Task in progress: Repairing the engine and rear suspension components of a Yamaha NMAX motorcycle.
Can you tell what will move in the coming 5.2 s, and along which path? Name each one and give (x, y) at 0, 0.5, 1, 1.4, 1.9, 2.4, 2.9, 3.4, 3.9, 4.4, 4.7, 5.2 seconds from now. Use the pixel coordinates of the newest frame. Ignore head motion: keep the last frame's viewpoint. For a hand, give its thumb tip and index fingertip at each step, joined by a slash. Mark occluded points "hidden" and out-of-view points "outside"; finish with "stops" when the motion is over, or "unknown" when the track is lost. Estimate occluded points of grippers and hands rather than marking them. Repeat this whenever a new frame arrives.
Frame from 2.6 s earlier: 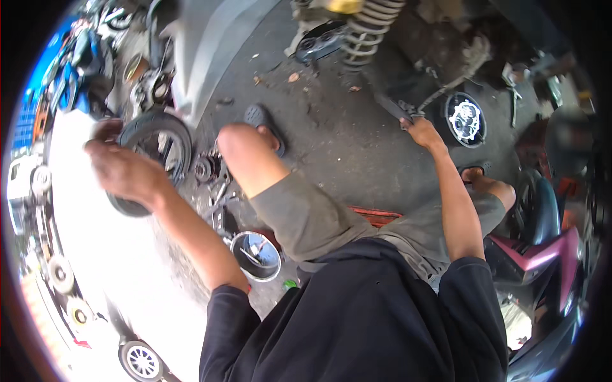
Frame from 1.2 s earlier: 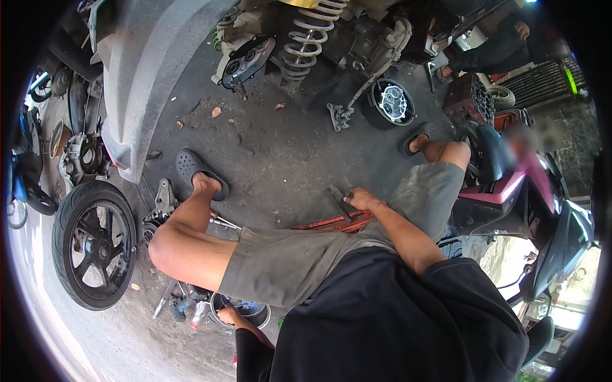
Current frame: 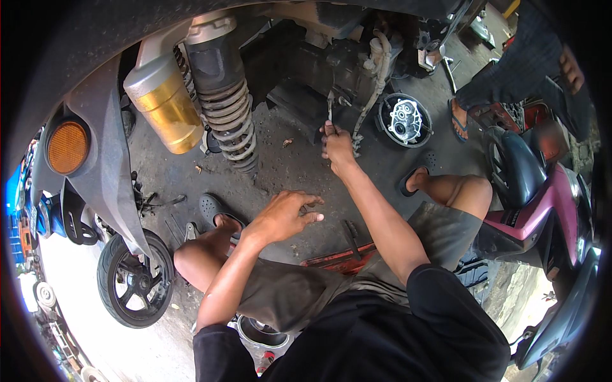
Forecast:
thin silver-handled brush: (330, 111) (335, 104) (313, 97) (299, 86) (290, 81) (286, 83) (287, 85) (294, 87) (291, 75) (288, 72) (281, 73) (285, 70)
left hand: (322, 217)/(320, 202) (322, 215)/(323, 199) (307, 221)/(306, 203) (308, 218)/(306, 198) (306, 214)/(305, 196) (309, 215)/(308, 195) (303, 214)/(304, 195) (312, 210)/(312, 192) (306, 212)/(306, 193) (308, 211)/(309, 193) (302, 211)/(302, 193) (303, 214)/(303, 196)
right hand: (325, 122)/(320, 133) (332, 105)/(327, 112) (311, 99)/(309, 104) (299, 92)/(300, 95) (289, 97)/(289, 97) (285, 93)/(285, 97) (286, 96)/(286, 97) (293, 83)/(290, 92) (294, 79)/(296, 80) (291, 76)/(287, 79) stops

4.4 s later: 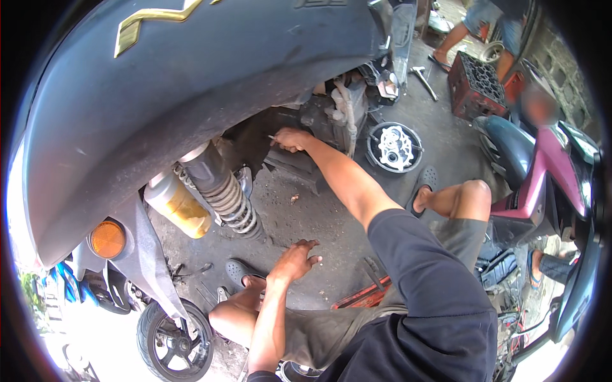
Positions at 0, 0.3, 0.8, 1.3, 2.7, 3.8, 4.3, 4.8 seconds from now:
left hand: (320, 259)/(317, 243) (314, 261)/(311, 245) (316, 263)/(312, 247) (320, 262)/(316, 245) (306, 263)/(302, 246) (309, 259)/(304, 243) (310, 259)/(305, 242) (305, 262)/(300, 246)

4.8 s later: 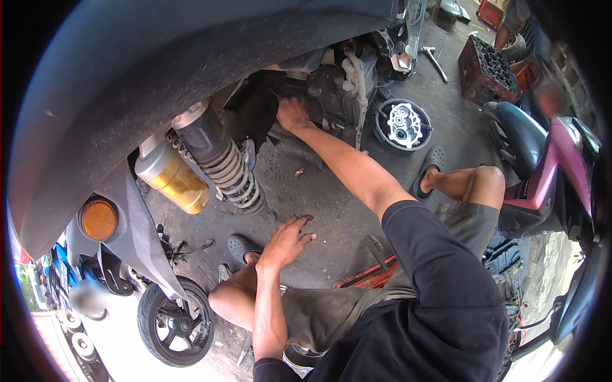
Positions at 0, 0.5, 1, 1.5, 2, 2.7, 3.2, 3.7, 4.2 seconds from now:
thin silver-handled brush: (278, 98) (277, 100) (286, 91) (294, 81) (281, 94) (286, 95) (290, 96) (307, 110) (314, 102)
right hand: (281, 111)/(281, 107) (283, 113)/(285, 107) (289, 89)/(289, 84) (290, 89)/(295, 87) (282, 105)/(281, 96) (288, 105)/(289, 96) (293, 107)/(290, 98) (306, 116)/(305, 116) (313, 108)/(312, 110)

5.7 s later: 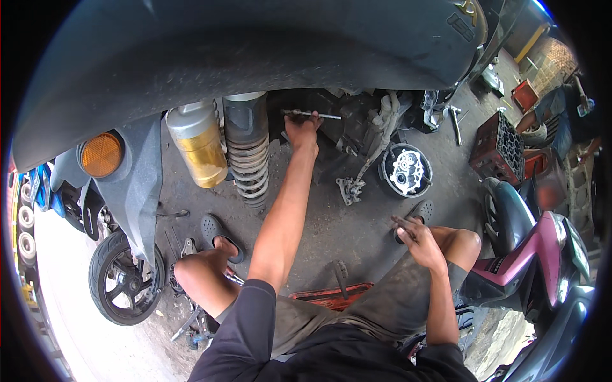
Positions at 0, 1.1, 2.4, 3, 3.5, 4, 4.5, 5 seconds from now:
thin silver-handled brush: (314, 115) hidden (334, 102) (319, 101) (325, 105) (318, 110) (300, 111) (315, 114)
left hand: (315, 113)/(302, 107) (326, 111)/(319, 99) (335, 98)/(326, 87) (330, 103)/(322, 101) (332, 103)/(326, 101) (328, 106)/(320, 102) (316, 110)/(306, 107) (318, 113)/(311, 108)
right hand: (400, 231)/(398, 223) (409, 240)/(410, 229) (410, 240)/(412, 229) (409, 239)/(410, 227) (411, 241)/(411, 229) (408, 241)/(410, 228) (402, 239)/(403, 226) (406, 243)/(408, 229)

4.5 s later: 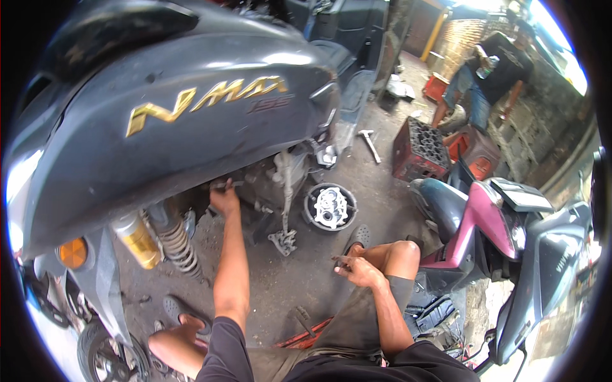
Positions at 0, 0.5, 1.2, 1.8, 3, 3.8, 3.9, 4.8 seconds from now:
thin silver-handled brush: (224, 184) (236, 183) (247, 177) (268, 198) (266, 207) (278, 208) (274, 204) (273, 209)
left hand: (237, 179)/(228, 179) (238, 182)/(231, 179) (242, 178)/(239, 170) (267, 202)/(272, 208) (268, 210)/(264, 214) (270, 214)/(268, 211) (270, 213)/(268, 210) (268, 216)/(263, 215)

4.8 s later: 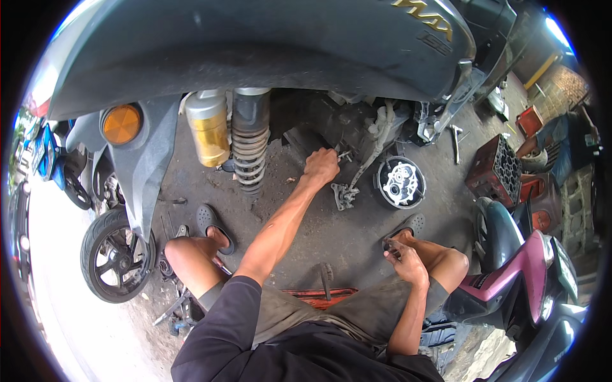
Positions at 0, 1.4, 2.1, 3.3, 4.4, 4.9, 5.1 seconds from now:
thin silver-handled brush: (342, 156) (339, 152) (330, 149) (330, 160) (331, 159) (324, 149) (345, 157)
left hand: (335, 161)/(330, 158) (331, 157)/(329, 158) (328, 156)/(326, 157) (325, 162)/(325, 162) (326, 160)/(326, 162) (326, 153)/(326, 154) (337, 157)/(336, 159)

